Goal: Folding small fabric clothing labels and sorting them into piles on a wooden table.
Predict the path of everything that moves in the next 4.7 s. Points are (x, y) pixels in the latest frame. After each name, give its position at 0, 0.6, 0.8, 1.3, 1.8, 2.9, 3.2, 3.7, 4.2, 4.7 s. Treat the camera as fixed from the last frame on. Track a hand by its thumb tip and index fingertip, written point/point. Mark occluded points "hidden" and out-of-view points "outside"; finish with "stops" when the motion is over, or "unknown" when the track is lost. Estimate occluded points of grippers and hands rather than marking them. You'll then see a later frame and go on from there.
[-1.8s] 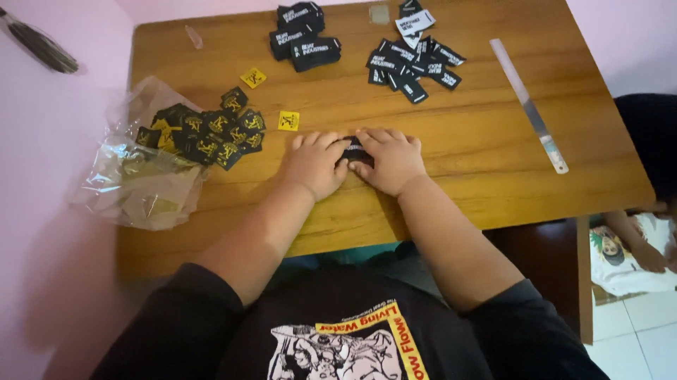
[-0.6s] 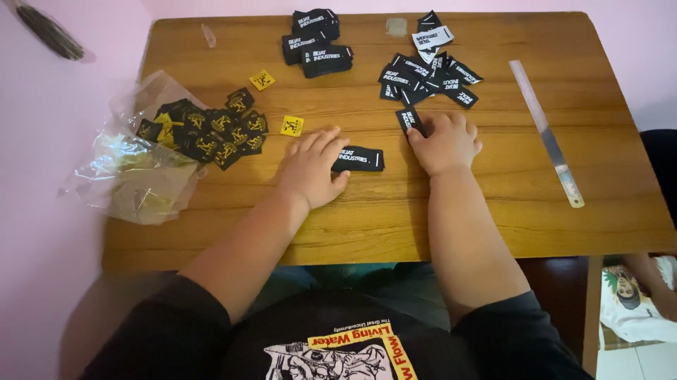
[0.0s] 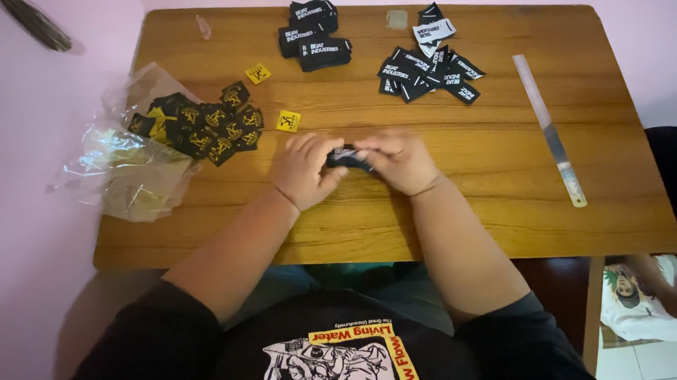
black fabric label with white text: (462, 91) (462, 91) (462, 91) (462, 91) (462, 91) (462, 91) (451, 93) (405, 134) (344, 159) (351, 152)
left hand: (344, 171)/(343, 140) (339, 159)/(338, 148) (337, 158)/(338, 144) (344, 165)/(344, 148) (343, 167)/(346, 149) (349, 181)/(351, 134) (345, 180)/(349, 137) (336, 174)/(343, 142) (344, 167)/(345, 162) (335, 160)/(329, 125)
right hand: (360, 154)/(353, 145) (366, 147)/(368, 133) (360, 143)/(362, 134) (355, 165)/(351, 136) (355, 170)/(358, 155) (399, 120)/(414, 104) (426, 118)/(445, 104) (406, 137)/(414, 129) (338, 163)/(353, 162) (362, 138)/(359, 135)

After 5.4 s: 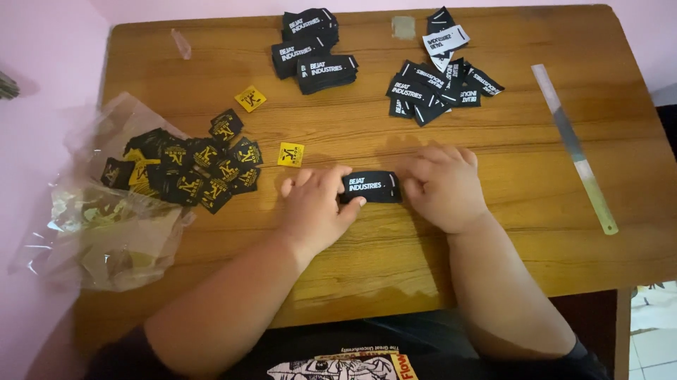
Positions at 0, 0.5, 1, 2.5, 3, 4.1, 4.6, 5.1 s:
black fabric label with white text: (429, 111) (429, 111) (429, 111) (431, 110) (476, 123) (355, 197) (373, 183) (373, 186)
left hand: (359, 203)/(348, 172) (357, 200)/(360, 177) (360, 204)/(362, 188) (363, 232)/(367, 177) (361, 230)/(368, 188) (359, 204)/(358, 195) (354, 198)/(346, 166) (364, 203)/(366, 179)
right hand: (408, 177)/(402, 165) (372, 202)/(368, 180) (378, 204)/(378, 194) (416, 141)/(421, 120) (495, 125)/(504, 126) (363, 204)/(367, 200) (401, 184)/(405, 160) (394, 189)/(398, 169)

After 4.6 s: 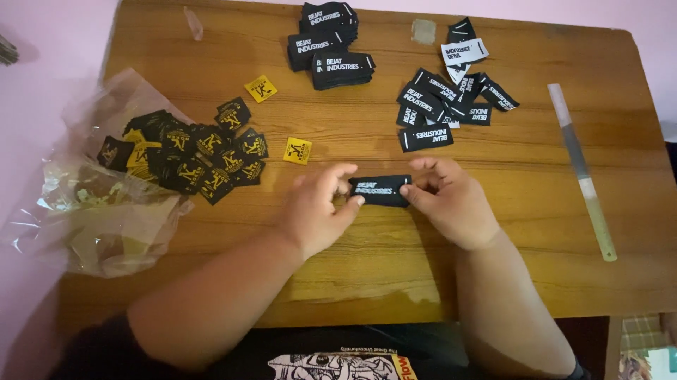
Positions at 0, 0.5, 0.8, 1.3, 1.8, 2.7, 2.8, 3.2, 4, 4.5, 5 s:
black fabric label with white text: (425, 138) (425, 138) (425, 138) (425, 138) (427, 139) (377, 198) (382, 201) (389, 202) (381, 190) stops
left hand: (358, 203)/(353, 169) (367, 209)/(371, 184) (365, 205)/(368, 193) (364, 222)/(365, 178) (363, 225)/(368, 173) (360, 202)/(354, 196) (365, 210)/(359, 206) (364, 202)/(363, 199) (366, 205)/(369, 199) (361, 211)/(364, 168) (360, 207)/(365, 180)
right hand: (406, 193)/(412, 169) (398, 197)/(405, 177) (390, 206)/(394, 196) (368, 222)/(380, 173) (394, 180)/(407, 149) (384, 212)/(388, 182) (373, 220)/(384, 179) (394, 205)/(384, 194) (402, 187)/(393, 179) (372, 207)/(376, 175) (380, 210)/(382, 173)

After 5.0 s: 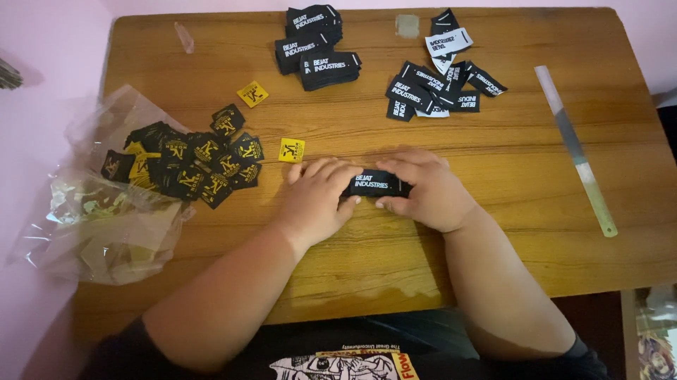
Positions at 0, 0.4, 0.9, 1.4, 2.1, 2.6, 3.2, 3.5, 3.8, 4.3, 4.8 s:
black fabric label with white text: (409, 93) (409, 93) (409, 93) (412, 94) (444, 122) (471, 131) (377, 207) (376, 202) (378, 194) (382, 206) (376, 210)
left hand: (356, 199)/(359, 174) (355, 204)/(353, 158) (366, 225)/(367, 176) (367, 226)/(368, 173) (364, 222)/(366, 183) (367, 221)/(367, 174) (366, 209)/(362, 172) (357, 192)/(361, 170) (358, 190)/(358, 170) (367, 203)/(364, 175) (363, 199)/(368, 169)
right hand: (376, 201)/(374, 164) (373, 212)/(378, 149) (366, 240)/(375, 169) (401, 140)/(420, 106) (440, 125)/(450, 119) (471, 130)/(483, 116) (374, 198)/(377, 185) (380, 185)/(378, 181) (382, 171)/(376, 165) (382, 202)/(374, 182) (369, 206)/(369, 170)

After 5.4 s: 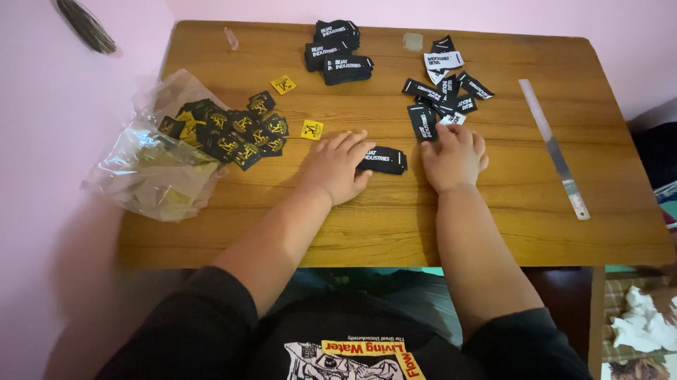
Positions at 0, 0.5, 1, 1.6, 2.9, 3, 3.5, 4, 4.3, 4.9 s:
black fabric label with white text: hidden (430, 122) (371, 159) (377, 159) stops
left hand: (370, 175)/(371, 147) (369, 177)/(368, 153) (373, 182)/(366, 156) (361, 161)/(366, 156) (365, 165)/(365, 141) (368, 171)/(373, 134) (369, 172)/(375, 145) (370, 169)/(372, 149) (371, 172)/(373, 136) (374, 176)/(380, 147)
right hand: (423, 144)/(436, 127) (435, 135)/(441, 136) (362, 171)/(365, 167) (382, 161)/(388, 134) (397, 155)/(396, 149) (396, 155)/(396, 149) (382, 172)/(380, 157) (379, 177)/(378, 150) (383, 177)/(392, 134) (380, 184)/(387, 141)

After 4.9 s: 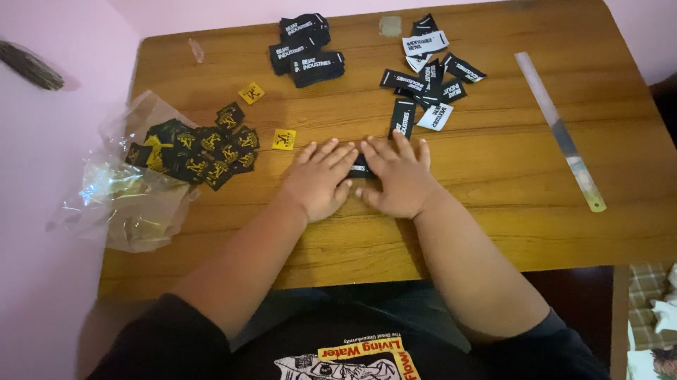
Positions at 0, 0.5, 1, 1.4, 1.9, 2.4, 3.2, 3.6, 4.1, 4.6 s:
black fabric label with white text: (401, 118) (404, 131) (380, 131) (338, 162) (347, 163) (358, 154) (348, 196) (353, 179) (359, 156) (353, 161)
left hand: (351, 185)/(358, 151) (343, 184)/(345, 154) (337, 178)/(341, 151) (324, 168)/(321, 157) (322, 170)/(323, 171) (332, 165)/(329, 168) (342, 190)/(345, 182) (336, 184)/(345, 170) (337, 182)/(343, 157) (338, 189)/(341, 169)
right hand: (358, 193)/(364, 144) (387, 157)/(403, 148) (394, 142)/(400, 138) (348, 174)/(342, 177) (345, 172)/(350, 164) (376, 155)/(378, 139) (348, 188)/(355, 145) (343, 192)/(351, 138) (369, 152)/(382, 136) (364, 150)/(370, 145)

